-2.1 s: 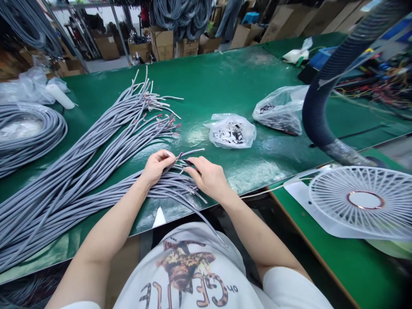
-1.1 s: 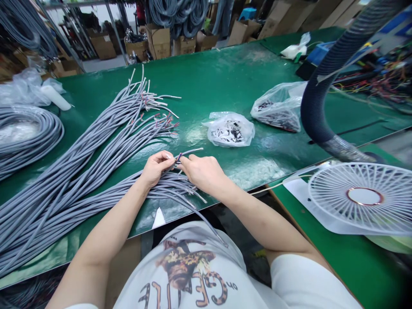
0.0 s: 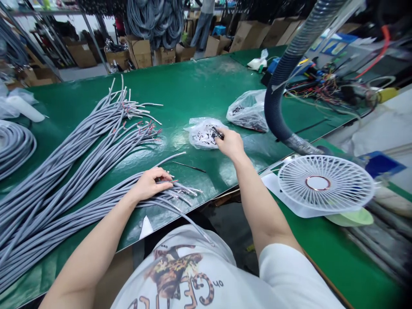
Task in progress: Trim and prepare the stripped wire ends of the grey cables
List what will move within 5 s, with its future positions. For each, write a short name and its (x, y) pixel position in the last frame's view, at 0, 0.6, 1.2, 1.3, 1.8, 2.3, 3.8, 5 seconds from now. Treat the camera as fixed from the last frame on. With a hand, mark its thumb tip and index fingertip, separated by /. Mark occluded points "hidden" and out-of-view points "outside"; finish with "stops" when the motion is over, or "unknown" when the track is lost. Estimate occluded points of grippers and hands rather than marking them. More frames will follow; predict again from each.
black thread snips: (218, 133) (172, 163) (171, 160) (169, 161) (171, 168) (173, 166) (154, 165) (156, 182)
grey cable: (136, 180) (124, 183) (116, 189) (116, 190) (123, 187) (123, 186) (106, 196) (110, 192)
left hand: (172, 185)/(172, 182) (161, 169)/(159, 170) (154, 171)/(154, 173) (154, 172)/(153, 174) (157, 171)/(151, 173) (156, 171)/(151, 172) (150, 184)/(151, 172) (155, 187)/(159, 176)
right hand: (218, 138)/(215, 133) (160, 167)/(160, 167) (158, 167)/(157, 169) (157, 168)/(157, 170) (156, 173)/(160, 172) (162, 170)/(159, 172) (147, 178)/(148, 175) (159, 186)/(154, 180)

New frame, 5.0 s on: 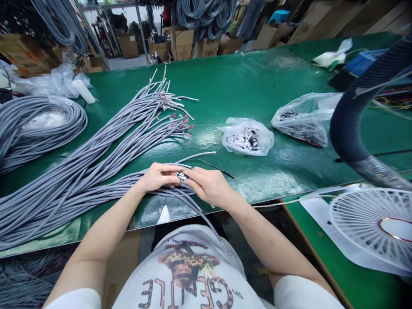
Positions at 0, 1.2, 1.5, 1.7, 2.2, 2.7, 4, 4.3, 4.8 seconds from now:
black thread snips: (182, 176) (198, 178) (200, 180) (201, 180) (196, 180) (195, 179) (205, 170) (199, 171) (214, 159)
grey cable: (140, 175) (149, 173) (153, 173) (152, 172) (151, 173) (151, 172) (145, 174) (145, 173) (139, 175)
left hand: (181, 180)/(185, 170) (187, 170)/(185, 173) (188, 171)/(185, 175) (187, 170)/(184, 174) (187, 170)/(184, 173) (187, 168)/(184, 172) (183, 177)/(183, 175) (182, 167)/(182, 168) (178, 164)/(178, 160)
right hand: (186, 181)/(180, 173) (188, 181)/(188, 184) (190, 183)/(191, 187) (190, 182)/(188, 186) (188, 183)/(187, 188) (189, 182)/(188, 187) (185, 171)/(188, 176) (182, 170)/(181, 164) (201, 155)/(199, 157)

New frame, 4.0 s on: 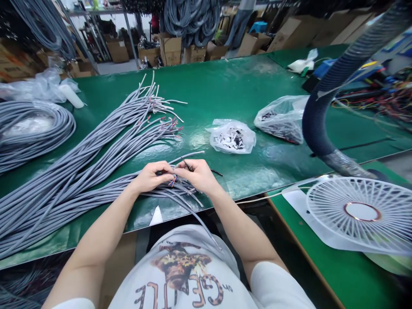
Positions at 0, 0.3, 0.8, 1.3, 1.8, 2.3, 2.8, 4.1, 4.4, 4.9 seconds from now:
black thread snips: (187, 167) (184, 168) (198, 156) (220, 160) (231, 162) stops
thin black-handled pick tool: (216, 173) (216, 173) (216, 173) (216, 173) (204, 166) (211, 166) (241, 172) (223, 169) (222, 171) (219, 171)
grey cable: (136, 175) (136, 174) (130, 177) (117, 160) hidden hidden hidden hidden hidden hidden
grey cable: hidden hidden hidden hidden (147, 169) (104, 145) (181, 177) (183, 171) stops
left hand: (174, 176)/(174, 175) (172, 167)/(172, 168) (168, 164)/(168, 161) (152, 154)/(153, 151) (145, 180)/(144, 178) (102, 155)/(104, 148) (186, 180)/(185, 178) (202, 168)/(201, 172) (204, 174)/(203, 177) (201, 168)/(200, 172)
right hand: (174, 170)/(178, 175) (172, 170)/(171, 164) (189, 154)/(188, 157) (217, 161)/(217, 154) (211, 168)/(206, 166) (214, 167)/(209, 162) (227, 172)/(224, 170) (216, 180)/(208, 174) (211, 182)/(202, 180) (215, 181)/(207, 174)

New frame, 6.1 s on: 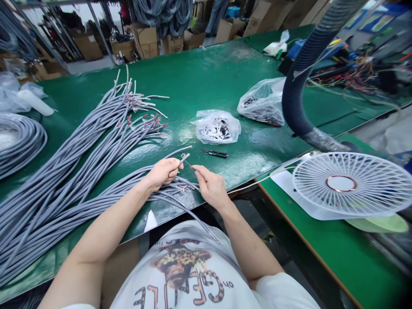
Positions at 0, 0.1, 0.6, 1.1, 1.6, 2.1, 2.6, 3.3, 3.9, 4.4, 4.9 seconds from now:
thin black-handled pick tool: (192, 167) (192, 167) (191, 167) (190, 165) (193, 170) (203, 173) (199, 173) (192, 170) (188, 168) stops
left hand: (183, 160)/(182, 168) (183, 160)/(182, 168) (184, 159)/(182, 169) (185, 160)/(181, 169) (185, 161)/(185, 168) (187, 169)/(185, 173) (188, 173)/(188, 174) (185, 166)/(182, 168) (185, 168)/(183, 171) (182, 158)/(181, 164) (183, 159)/(181, 165)
right hand: (197, 173)/(189, 167) (197, 173)/(189, 167) (196, 171)/(188, 170) (194, 169)/(186, 169) (199, 177)/(188, 175) (208, 177)/(201, 176) (201, 176)/(194, 178) (195, 175)/(189, 175) (193, 172)/(186, 174) (192, 172)/(185, 168) (191, 171)/(184, 167)

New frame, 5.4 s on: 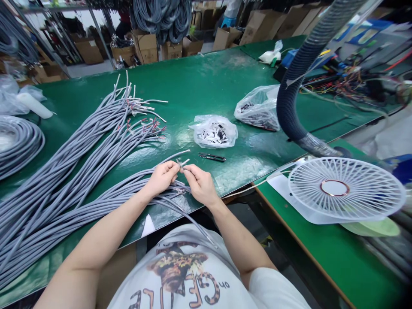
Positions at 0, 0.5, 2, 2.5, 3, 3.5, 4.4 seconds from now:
thin black-handled pick tool: (183, 169) (184, 171) (182, 165) (183, 165) (184, 166) (183, 166) (187, 178)
left hand: (183, 166)/(179, 174) (179, 161)/(175, 166) (180, 160)/(177, 170) stops

